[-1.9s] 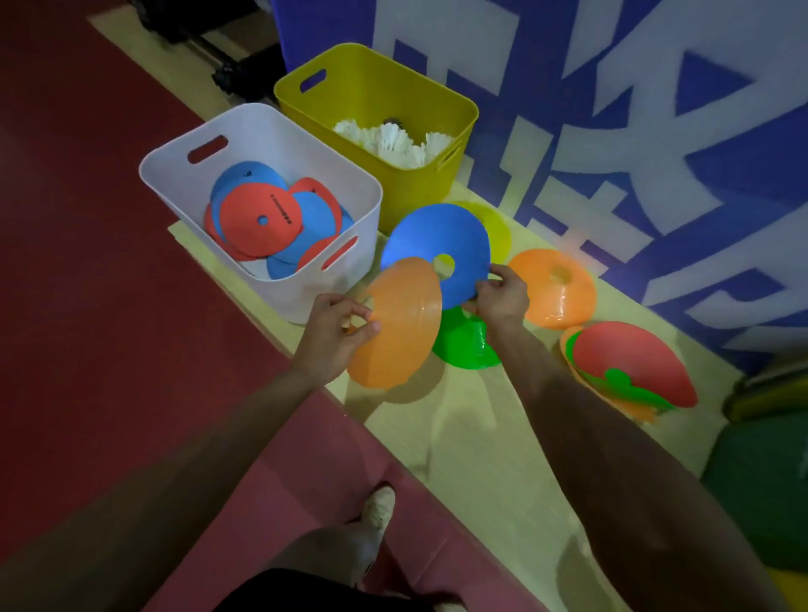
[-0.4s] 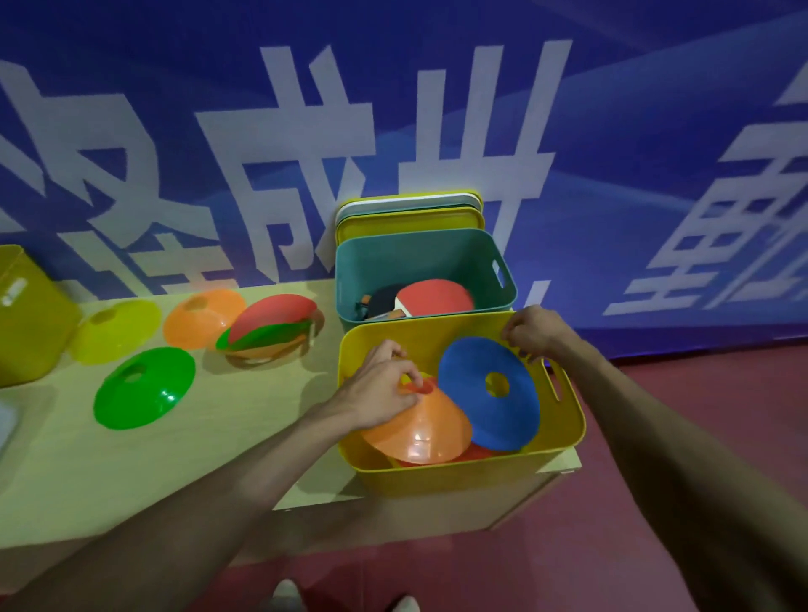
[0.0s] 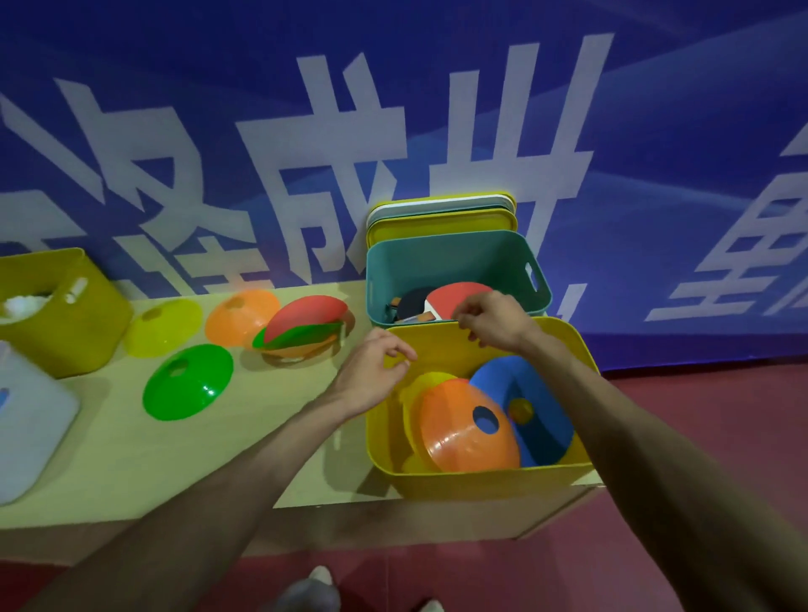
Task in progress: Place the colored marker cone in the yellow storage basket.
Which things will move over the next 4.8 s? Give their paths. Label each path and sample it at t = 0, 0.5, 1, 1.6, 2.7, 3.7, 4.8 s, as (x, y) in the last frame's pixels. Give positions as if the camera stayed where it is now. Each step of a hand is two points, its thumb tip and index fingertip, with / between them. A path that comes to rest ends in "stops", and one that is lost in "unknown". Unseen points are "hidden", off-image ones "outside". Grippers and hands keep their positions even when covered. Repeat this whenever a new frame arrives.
green marker cone: (188, 380) (188, 380) (188, 380) (182, 377) (128, 370) (386, 308) (445, 386)
orange marker cone: (241, 317) (241, 317) (241, 317) (241, 317) (197, 329) (446, 310) (462, 440)
left hand: (409, 361)/(418, 359) (284, 353)/(294, 344) (190, 371)/(198, 362) (183, 382)/(182, 359) (120, 378)/(112, 375) (357, 320)/(354, 307) (363, 351)/(374, 340)
right hand: (463, 316)/(455, 323) (319, 313)/(313, 317) (233, 332)/(222, 338) (216, 329)/(213, 331) (195, 330)/(197, 330) (423, 260)/(438, 281) (404, 327)/(402, 333)

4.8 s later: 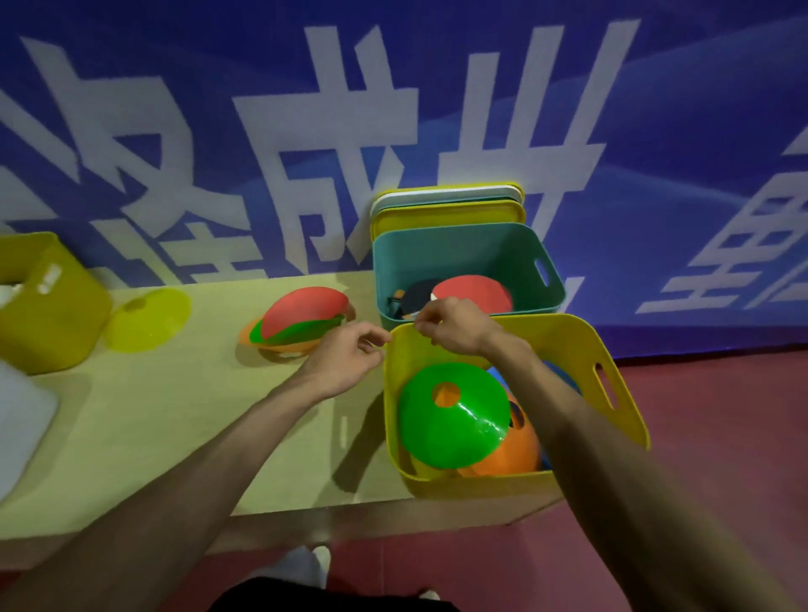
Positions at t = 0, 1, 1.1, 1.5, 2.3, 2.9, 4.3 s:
yellow marker cone: (148, 318) (148, 318) (148, 318) (150, 317) (217, 326) (215, 326) (326, 290)
red marker cone: (304, 310) (304, 310) (304, 310) (304, 310) (318, 324) (323, 327) (436, 290)
left hand: (381, 351)/(392, 339) (121, 325)/(131, 315) (123, 320)/(131, 310) (150, 321)/(148, 305) (204, 326)/(200, 324) (204, 326)/(195, 323) (304, 294)/(303, 280)
right hand: (423, 325)/(419, 331) (181, 316)/(186, 314) (185, 315)/(189, 314) (223, 311)/(226, 312) (283, 357)/(303, 334) (274, 354)/(305, 324) (373, 314)/(400, 291)

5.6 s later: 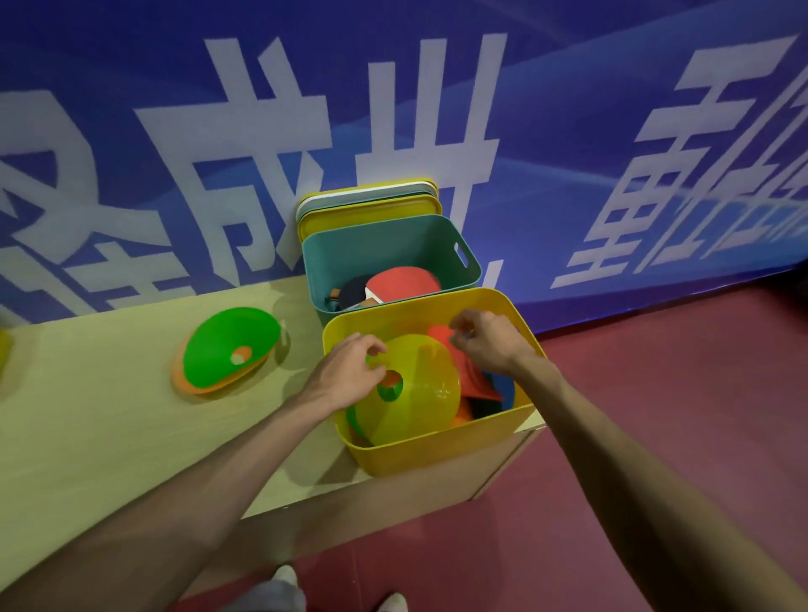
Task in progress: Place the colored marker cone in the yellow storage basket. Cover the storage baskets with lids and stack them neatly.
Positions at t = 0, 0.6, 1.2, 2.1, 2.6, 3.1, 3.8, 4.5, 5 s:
red marker cone: (467, 368) (438, 344) stops
green marker cone: (231, 346) (231, 346) (218, 340) (238, 357) (227, 310) (276, 251) (454, 335) (438, 383) (442, 380)
orange marker cone: (189, 376) (189, 376) (182, 379) (206, 403) (164, 348) (236, 314) (388, 362) (411, 326) (404, 331)
left hand: (385, 364)/(387, 347) (227, 328)/(225, 309) (157, 354)/(162, 342) (175, 374)/(182, 366) (114, 361)/(119, 355) (169, 319)/(175, 310) (364, 337)/(371, 332) (385, 343)/(386, 325) (342, 286)/(349, 279)
right hand: (452, 333)/(452, 324) (279, 314)/(282, 292) (239, 348)/(249, 330) (276, 327)/(279, 326) (260, 280)/(262, 275) (331, 227)/(325, 222) (491, 287)/(483, 294) (479, 337)/(482, 340) (429, 281)/(423, 287)

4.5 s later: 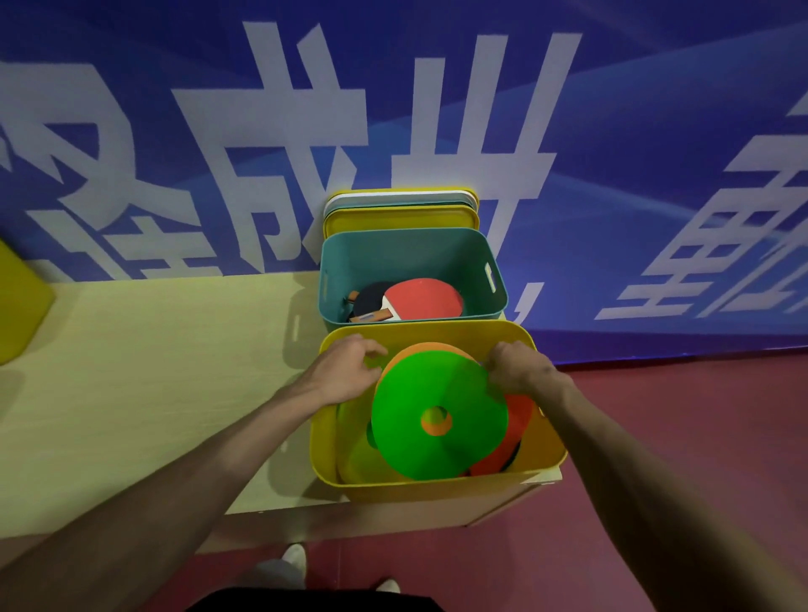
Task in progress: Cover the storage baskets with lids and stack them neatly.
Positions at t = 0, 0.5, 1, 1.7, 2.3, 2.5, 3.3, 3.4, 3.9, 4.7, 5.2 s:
yellow basket lid: (401, 192) (401, 192) (401, 192) (401, 192) (402, 202) (407, 207) (411, 212) (410, 213) (402, 201) (241, 174) (20, 221)
left hand: (380, 369)/(387, 348) (341, 302)/(351, 295) (253, 241)/(266, 237) (262, 204)/(272, 204) (322, 202)/(327, 203) (331, 199)/(339, 204) (343, 200)/(344, 218) (343, 200)/(342, 218) (333, 178)/(337, 195) (143, 164)/(157, 181) outside
right hand: (490, 377)/(493, 379) (441, 307)/(436, 311) (328, 249)/(331, 252) (329, 200)/(340, 196) (365, 183)/(372, 190) (367, 194)/(371, 201) (373, 201)/(382, 210) (371, 204)/(377, 209) (369, 189)/(371, 189) (175, 143)/(184, 143) outside/(27, 217)

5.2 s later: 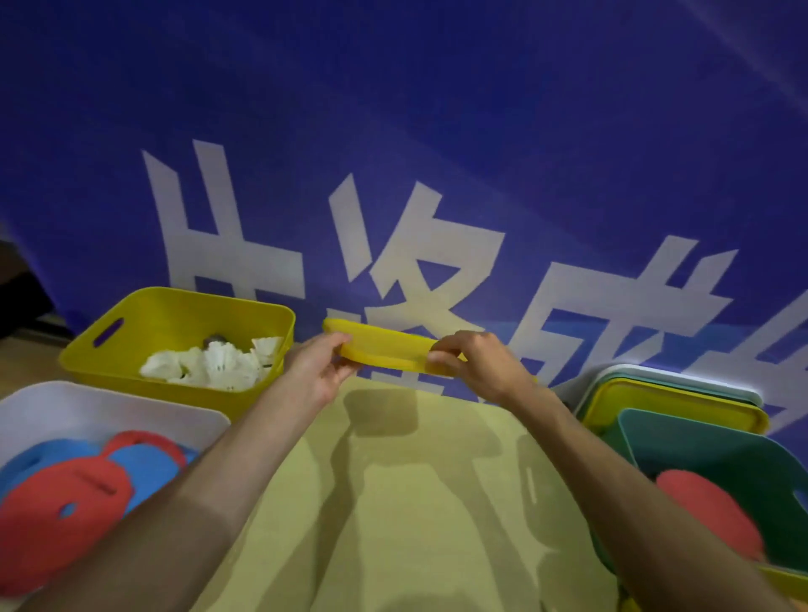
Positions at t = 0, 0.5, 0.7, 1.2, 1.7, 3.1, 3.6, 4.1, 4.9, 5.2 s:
yellow basket lid: (394, 348) (339, 337) (320, 335) (273, 314) (201, 313) (223, 345) (224, 347) (228, 347) (203, 334) (203, 334)
left hand: (353, 339)/(351, 333) (236, 360)/(225, 339) (200, 369)/(193, 341) (134, 358)/(138, 338) (55, 330)/(71, 322) (89, 335)/(104, 327) (90, 347)/(102, 348) (90, 344)/(96, 345) (204, 307)/(217, 297) (334, 323)/(351, 318)
right hand: (427, 355)/(431, 359) (432, 364)/(458, 357) (415, 366)/(432, 362) (355, 343)/(384, 328) (238, 338)/(276, 334) (254, 372)/(286, 364) (254, 370)/(287, 364) (251, 369)/(286, 365) (307, 359)/(305, 352) (432, 370)/(421, 361)

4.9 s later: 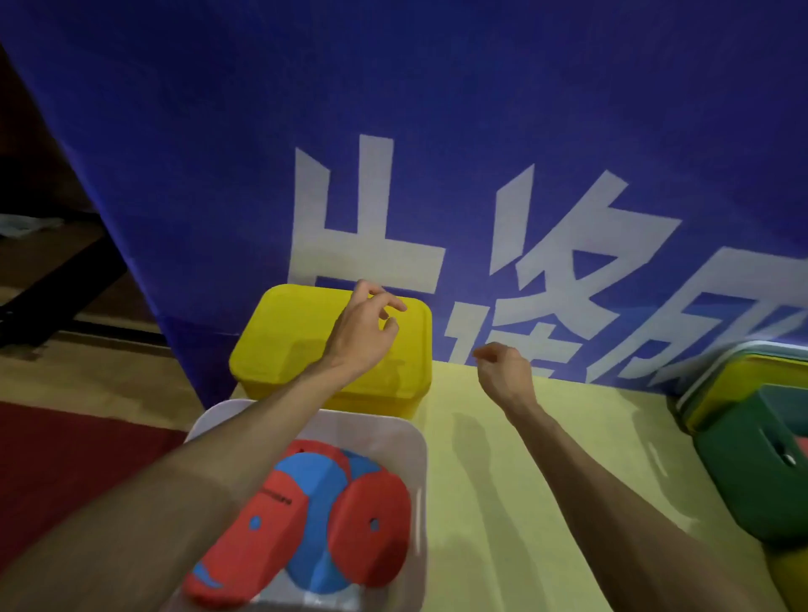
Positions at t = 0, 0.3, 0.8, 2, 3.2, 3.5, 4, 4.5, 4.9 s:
white basket lid: hidden outside outside (789, 358) (649, 419) (639, 457) (594, 491) (594, 466) (505, 476)
left hand: (394, 317)/(404, 306) (529, 325)/(542, 320) (713, 365)/(710, 351) (697, 357)/(707, 353) (560, 416)/(561, 418) (550, 452)/(547, 453) (531, 503)/(533, 498) (506, 536)/(501, 497) (372, 562)/(360, 544)
right hand: (488, 361)/(475, 353) (612, 365)/(590, 355) (776, 370)/(752, 361) (755, 344)/(741, 337) (582, 407)/(571, 405) (563, 453)/(555, 446) (632, 518)/(627, 506) (665, 520)/(668, 522) (580, 523)/(601, 495)

